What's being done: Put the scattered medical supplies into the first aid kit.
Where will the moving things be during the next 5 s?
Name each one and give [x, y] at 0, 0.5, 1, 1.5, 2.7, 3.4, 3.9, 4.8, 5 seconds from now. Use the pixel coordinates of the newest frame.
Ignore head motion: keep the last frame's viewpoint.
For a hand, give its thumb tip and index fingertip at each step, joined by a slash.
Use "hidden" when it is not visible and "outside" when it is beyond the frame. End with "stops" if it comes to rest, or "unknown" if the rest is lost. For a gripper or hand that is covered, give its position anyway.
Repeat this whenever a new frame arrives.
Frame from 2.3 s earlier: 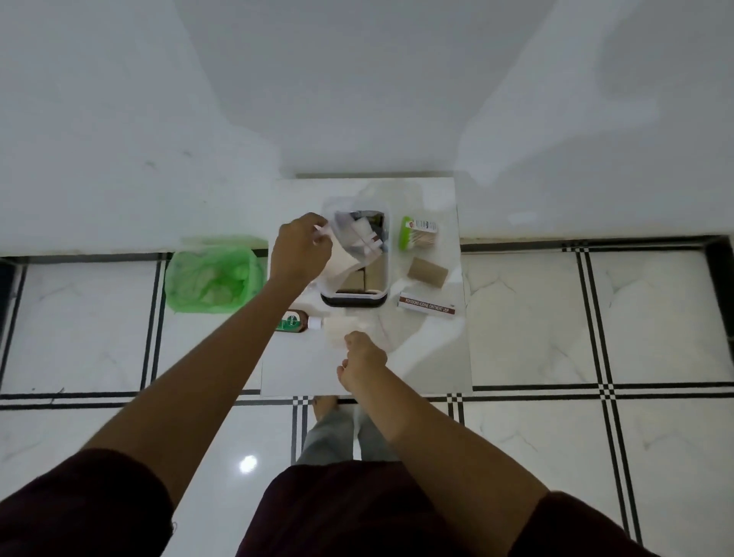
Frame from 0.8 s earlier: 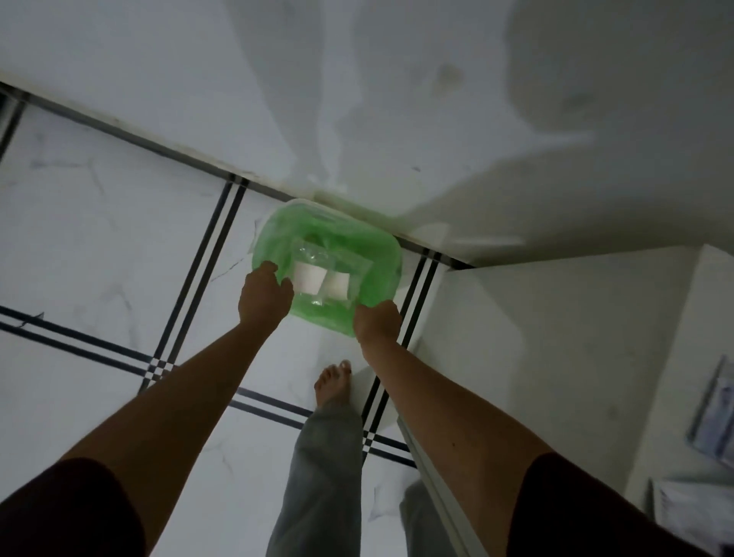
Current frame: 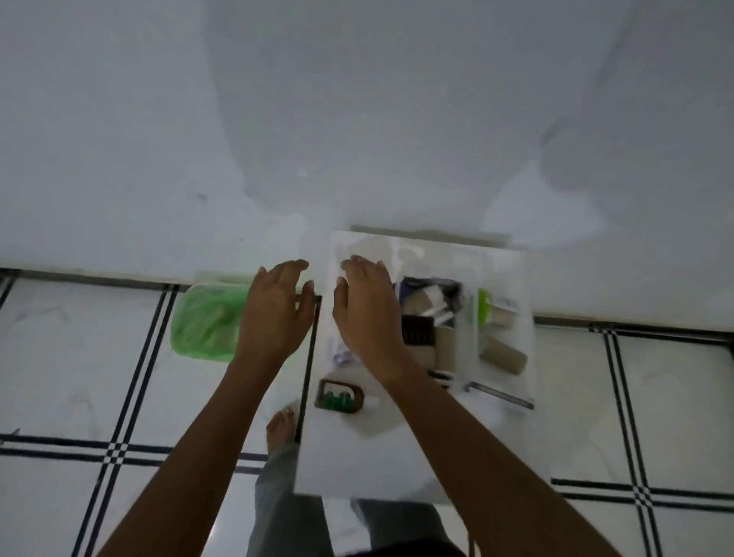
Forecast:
brown bottle with green label: [343, 397] [343, 397] [343, 397] [347, 400] [440, 337] [445, 323] stops
cotton swab jar with green lid: [495, 309] [495, 309] [487, 307] [477, 309] [440, 289] [436, 287] [442, 291] stops
tan bandage roll: [503, 356] [503, 356] hidden hidden hidden hidden [496, 352] [469, 320] [442, 344]
white packet with red and yellow label: [343, 356] [343, 356] [343, 356] [343, 356] hidden hidden [368, 337] [351, 311] [396, 312]
left hand: [307, 285]/[303, 267] [403, 324]/[401, 298] [380, 357]/[380, 336] [365, 409]/[368, 369] [441, 352]/[443, 334] [444, 336]/[441, 322] [375, 345]/[366, 326] [360, 309]/[355, 320] [399, 304]/[396, 318]
right hand: [343, 282]/[344, 269] [465, 317]/[460, 304] [516, 319]/[506, 296] [494, 328]/[485, 292] [457, 301]/[461, 274] [457, 301]/[456, 281] [511, 363]/[504, 345] [480, 340]/[477, 302] [460, 350]/[444, 328]

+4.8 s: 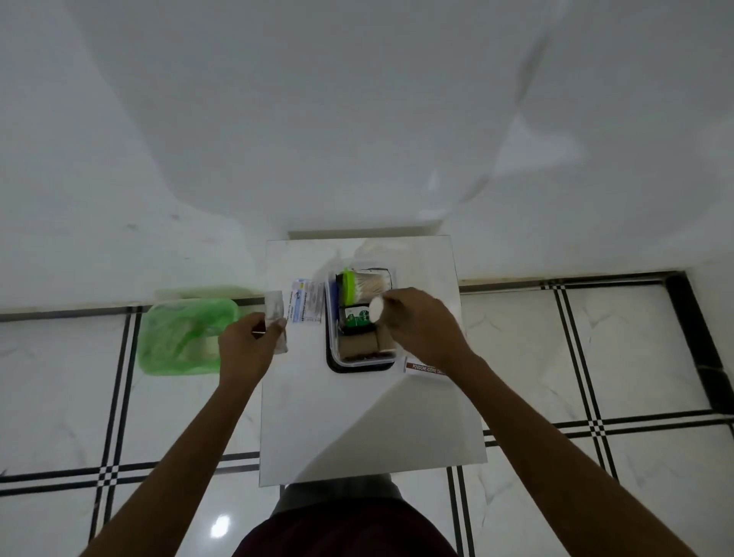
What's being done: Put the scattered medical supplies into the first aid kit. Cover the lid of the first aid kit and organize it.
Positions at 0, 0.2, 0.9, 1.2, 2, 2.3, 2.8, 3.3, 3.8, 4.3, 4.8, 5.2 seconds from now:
tan bandage roll: [385, 310] [367, 335] [381, 344] [381, 344] [381, 344] hidden hidden hidden hidden hidden hidden hidden
white packet with red and yellow label: [275, 320] [312, 324] [400, 345] [410, 332] stops
long white ointment box with red stripe: [424, 366] [425, 366] [427, 367] [428, 367] [402, 303] [350, 306] [336, 310] [352, 338] [370, 332] stops
blue and white adhesive bandage strips: [305, 300] [305, 300] [305, 300] [305, 300] [306, 297] [302, 296] [282, 288] [354, 286] [401, 341] [389, 351] stops
clear plastic first aid box: [361, 312] [361, 312] [361, 312] [361, 312] [361, 312] [361, 312] [361, 312] [361, 312] [361, 312] [366, 312] [332, 315] [350, 316]
black lid with first aid label: [359, 368] [359, 368] [359, 368] [359, 368] [359, 368] [359, 368] [359, 368] [359, 368] [359, 368] [359, 368] [375, 326] [405, 318]
left hand: [281, 318]/[280, 328] [311, 310]/[312, 322] [357, 364]/[365, 342] [351, 323]/[351, 306] [309, 305]/[287, 299] [318, 298]/[288, 310] [285, 293]/[279, 301] [349, 281]/[337, 281] [386, 321]/[365, 319] [338, 324]/[335, 325] [298, 333]/[300, 335] [316, 330]/[317, 335]
right hand: [391, 328]/[386, 296] [378, 339]/[363, 321] [410, 355]/[404, 350] [428, 374]/[431, 344] [398, 310]/[416, 303] [351, 320]/[366, 308] [324, 326]/[348, 302] [360, 336]/[357, 331] [400, 334]/[407, 321] [426, 310]/[418, 327] [390, 340]/[404, 351] [410, 314]/[412, 302]

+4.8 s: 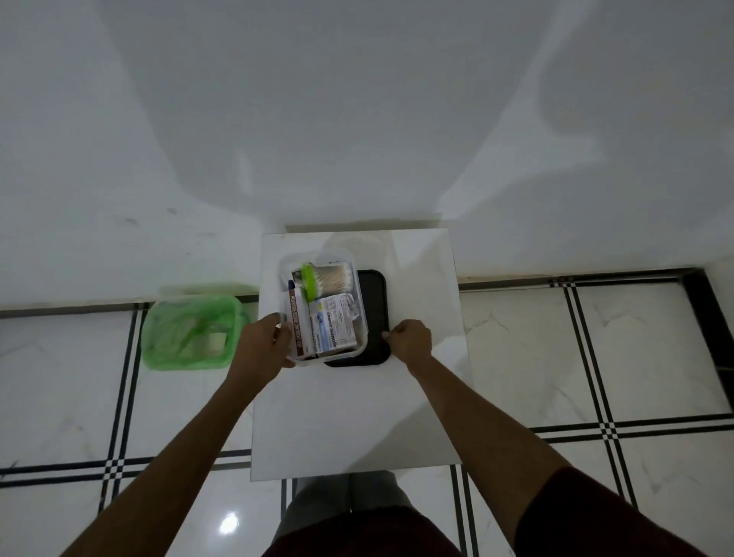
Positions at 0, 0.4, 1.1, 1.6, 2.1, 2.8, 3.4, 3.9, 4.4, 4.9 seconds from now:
clear plastic first aid box: [323, 308] [342, 309] hidden hidden hidden hidden hidden hidden hidden hidden
black lid with first aid label: [368, 319] [396, 310] [342, 311] [341, 309] [340, 310] [343, 321] [345, 321] [346, 321] [344, 317] [342, 312]
left hand: [287, 325]/[290, 327] [305, 322]/[308, 327] [311, 312]/[304, 308] [306, 309]/[305, 313] [304, 312]/[312, 328] [296, 288]/[311, 310] [336, 295]/[320, 264] [336, 292]/[323, 266] [331, 306]/[318, 275] [331, 315]/[315, 283]
right hand: [384, 334]/[397, 345] [400, 306]/[404, 294] [362, 308]/[365, 305] [377, 301]/[381, 309] [374, 304]/[374, 317] [377, 284]/[379, 302] [345, 291]/[370, 257] [341, 296]/[363, 266] [352, 296]/[364, 267] [349, 314]/[363, 282]

